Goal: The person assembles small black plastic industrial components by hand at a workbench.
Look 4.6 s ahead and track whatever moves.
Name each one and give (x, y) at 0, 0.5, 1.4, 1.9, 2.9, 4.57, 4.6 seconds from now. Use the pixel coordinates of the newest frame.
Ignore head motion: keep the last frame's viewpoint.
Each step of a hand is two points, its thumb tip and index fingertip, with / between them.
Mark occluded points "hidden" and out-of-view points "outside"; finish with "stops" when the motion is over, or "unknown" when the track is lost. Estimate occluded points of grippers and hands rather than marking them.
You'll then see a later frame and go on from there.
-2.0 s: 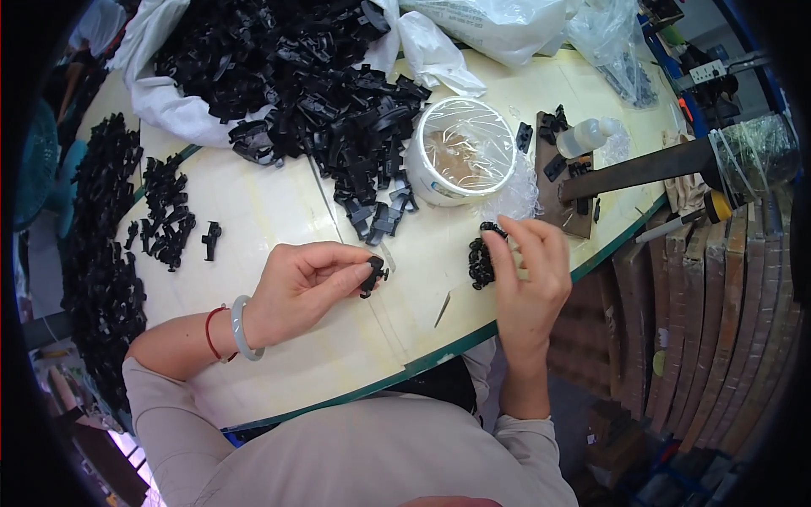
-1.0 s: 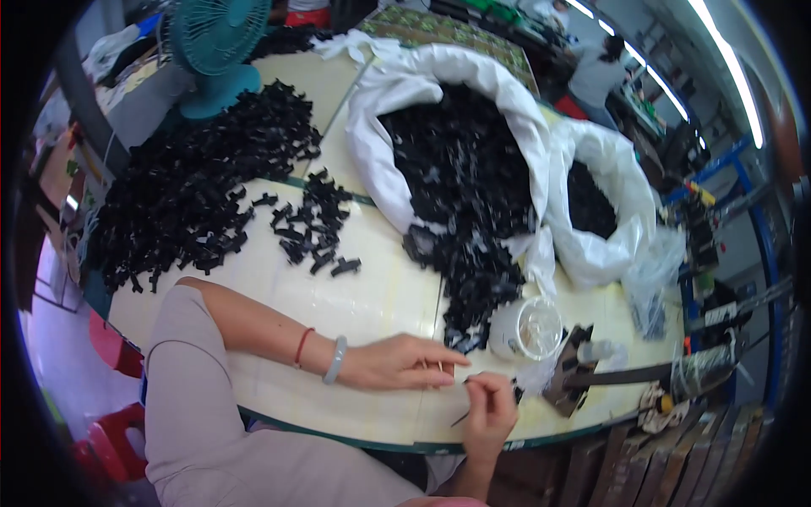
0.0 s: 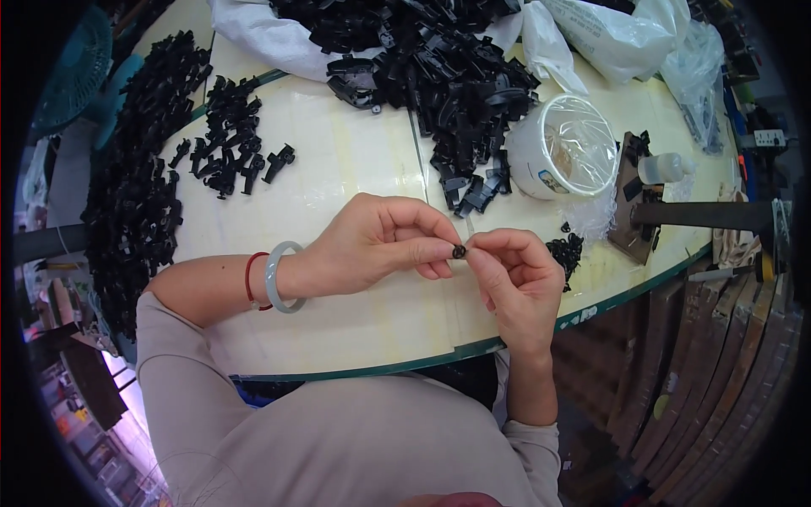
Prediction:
black plastic clip: hidden hidden hidden hidden (436, 199) (450, 246) (450, 246)
small black plastic plug: (459, 251) (461, 249) (445, 250) (480, 248) (482, 247) (463, 235) (463, 234)
left hand: (442, 248)/(454, 244) (438, 242)/(452, 239) (439, 249)/(444, 255) (442, 204)/(468, 179) (420, 209)/(436, 195) (437, 241)/(463, 224) (437, 242)/(462, 225)
right hand: (472, 261)/(478, 240) (468, 258)/(465, 235) (458, 260)/(457, 245) (490, 255)/(489, 246) (485, 256)/(491, 245) (466, 247)/(474, 225) (465, 248)/(472, 225)

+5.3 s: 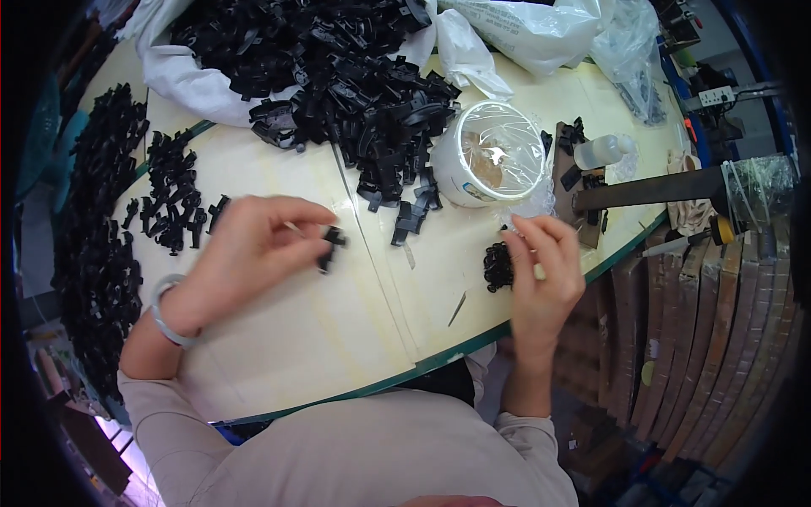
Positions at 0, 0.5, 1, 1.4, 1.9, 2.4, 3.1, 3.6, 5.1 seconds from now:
black plastic clip: (329, 248) (284, 233) (242, 218) (242, 218) (242, 218) (242, 218) (242, 218) (242, 218) hidden
black plastic clip: hidden hidden (399, 222) (399, 223) (371, 270) (393, 287) (397, 261) (392, 259) hidden
small black plastic plug: hidden (481, 259) (390, 282) (497, 214) (491, 153) (473, 247) (413, 254) hidden hidden
bunch of black plastic clips: (171, 190) (171, 190) (171, 190) (171, 190) (171, 190) (171, 190) (171, 190) (171, 190) (147, 166)
left hand: (325, 249)/(338, 232) (297, 239)/(302, 226) (377, 277)/(394, 282) (377, 241)/(393, 218) (382, 258)/(378, 235) (381, 296)/(386, 270) (384, 266)/(408, 248) (384, 258)/(402, 244) (224, 170)/(218, 148)
right hand: (508, 241)/(522, 221) (487, 264)/(490, 253) (396, 295)/(393, 274) (502, 232)/(510, 212) (520, 179)/(508, 152) (471, 260)/(480, 240) (415, 267)/(420, 244) (413, 257)/(410, 242) (530, 277)/(534, 266)

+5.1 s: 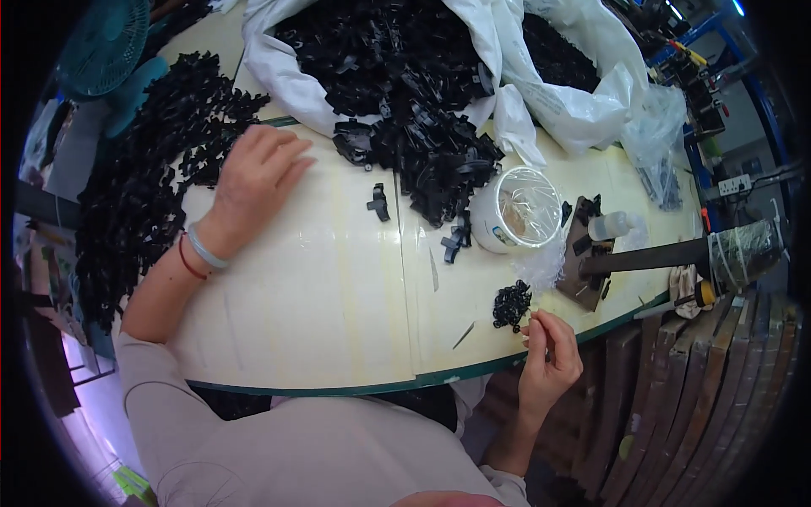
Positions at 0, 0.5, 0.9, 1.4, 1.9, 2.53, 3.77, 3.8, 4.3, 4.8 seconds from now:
black plastic clip: (378, 202) (381, 214) (383, 231) (419, 276) (403, 277) (397, 273) (385, 278) (384, 279) (395, 269) (404, 278)
small black plastic plug: hidden hidden hidden (446, 289) (445, 294) (433, 299) (428, 300) (426, 302) (542, 218) (526, 229)
left hand: (300, 164)/(303, 144) (385, 230)/(389, 205) (383, 252)/(403, 224) (423, 268)/(451, 263) (430, 303)/(439, 294) (426, 303)/(427, 304) (418, 301)/(422, 305) (417, 303)/(421, 307) (401, 258)/(431, 255) (407, 266)/(432, 266)
right hand: (533, 326)/(539, 316) (511, 339)/(524, 323) (497, 329)/(501, 329) (457, 293)/(458, 288) (451, 293)/(453, 288) (434, 304)/(437, 295) (435, 309)/(437, 296) (435, 310)/(436, 297) (549, 233)/(553, 219) (536, 241)/(537, 227)

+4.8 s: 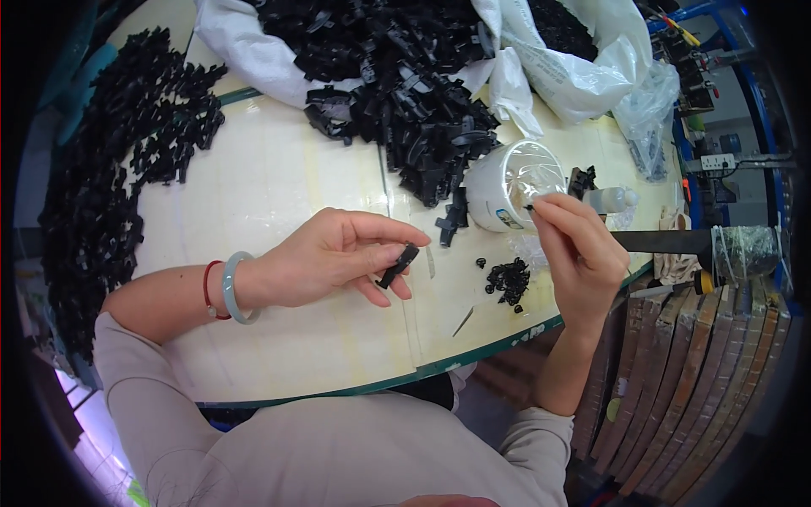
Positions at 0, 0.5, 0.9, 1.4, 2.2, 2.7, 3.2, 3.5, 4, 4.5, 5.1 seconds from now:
black plastic clip: (397, 266) (412, 271) (415, 276) (379, 273) (293, 185) stops
black plastic clip: (450, 223) (450, 223) (450, 223) (450, 223) (450, 223) (450, 223) (449, 244) (448, 256) (409, 257) (405, 265) (398, 258)
small black plastic plug: (530, 207) (439, 264) (427, 263) hidden hidden hidden hidden hidden hidden hidden hidden
small black plastic plug: hidden hidden hidden hidden (439, 278) (411, 329) (541, 193) (525, 193) (456, 267) (481, 257) (536, 188)
left hand: (400, 253)/(425, 248) (404, 265)/(429, 248) (403, 268)/(422, 256) (373, 267)/(384, 257) (420, 298)/(431, 284) (404, 331)/(399, 338) (419, 237)/(443, 227) (416, 254)/(428, 245) (405, 257)/(425, 263) (401, 278)/(418, 267) (395, 262)/(425, 250)
right hand: (540, 219)/(543, 206) (440, 274)/(450, 257) (427, 275)/(436, 257) (428, 290)/(441, 266) (436, 284)/(449, 275) (420, 341)/(424, 323) (550, 209)/(561, 193) (537, 210)/(543, 197) (451, 281)/(465, 265) (485, 270)/(491, 257) (545, 203)/(550, 188)

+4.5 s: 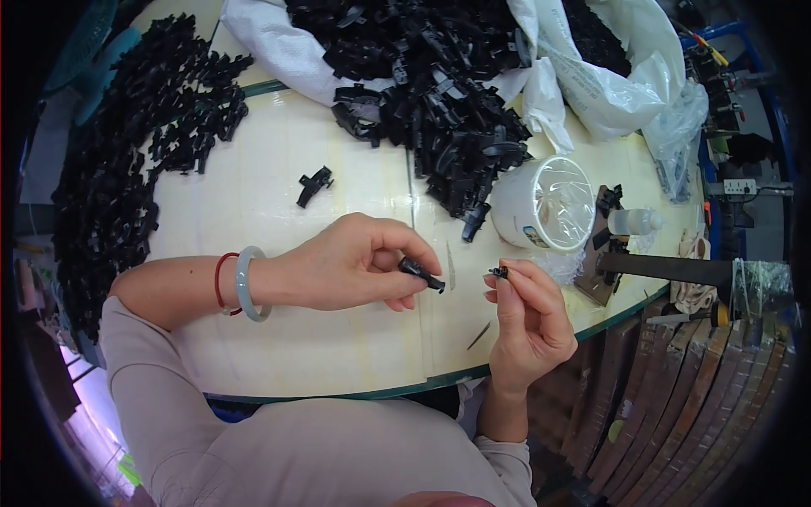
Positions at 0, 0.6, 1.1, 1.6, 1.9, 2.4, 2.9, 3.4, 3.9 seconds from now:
black plastic clip: (422, 275) (415, 268) (426, 282) (436, 268) (440, 271) (432, 278) (259, 168) (252, 168) (252, 168)
small black plastic plug: (499, 271) (559, 204) (557, 218) (467, 262) (459, 259) hidden hidden hidden hidden
small black plastic plug: hidden hidden hidden hidden hidden hidden hidden (512, 285) (471, 307)
left hand: (417, 287)/(435, 277) (412, 270)/(443, 260) (415, 283)/(442, 266) (428, 267)/(456, 254) (427, 270)/(454, 253) (422, 283)/(447, 272) (248, 174)/(250, 150) (438, 307)/(453, 285) (465, 309)/(458, 326)
right hand: (502, 285)/(510, 272) (567, 220)/(573, 205) (558, 234)/(566, 221) (464, 273)/(481, 259) (455, 272)/(469, 255) (446, 283)/(451, 267) (542, 295)/(550, 279) (514, 294)/(522, 286) (476, 317)/(476, 301)

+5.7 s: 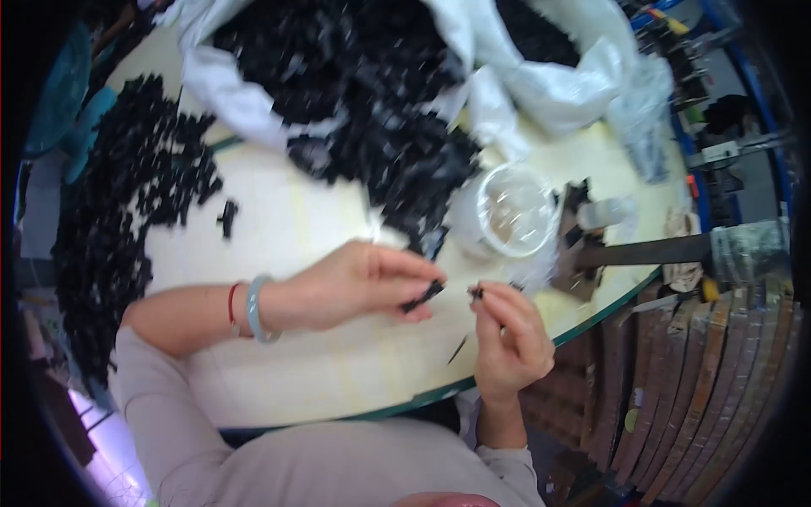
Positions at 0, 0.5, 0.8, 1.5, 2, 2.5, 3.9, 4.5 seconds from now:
black plastic clip: (423, 297) (422, 306) (424, 299) (428, 307) (428, 297) (431, 296) (285, 255) (257, 247)
small black plastic plug: (476, 293) (523, 239) (532, 229) (511, 219) (519, 248) (454, 288) hidden hidden
small black plastic plug: hidden hidden hidden hidden hidden hidden (511, 296) (423, 340)
left hand: (422, 292)/(442, 284) (416, 294)/(429, 295) (416, 288)/(427, 289) (420, 309)/(437, 297) (422, 291)/(439, 293) (425, 288)/(449, 281) (266, 250)/(266, 238) (410, 354)/(431, 326)
right hand: (478, 302)/(490, 294) (526, 251)/(535, 242) (538, 243)/(546, 231) (522, 236)/(523, 218) (518, 262)/(521, 247) (459, 301)/(462, 286) (520, 306)/(528, 293) (430, 344)/(431, 333)

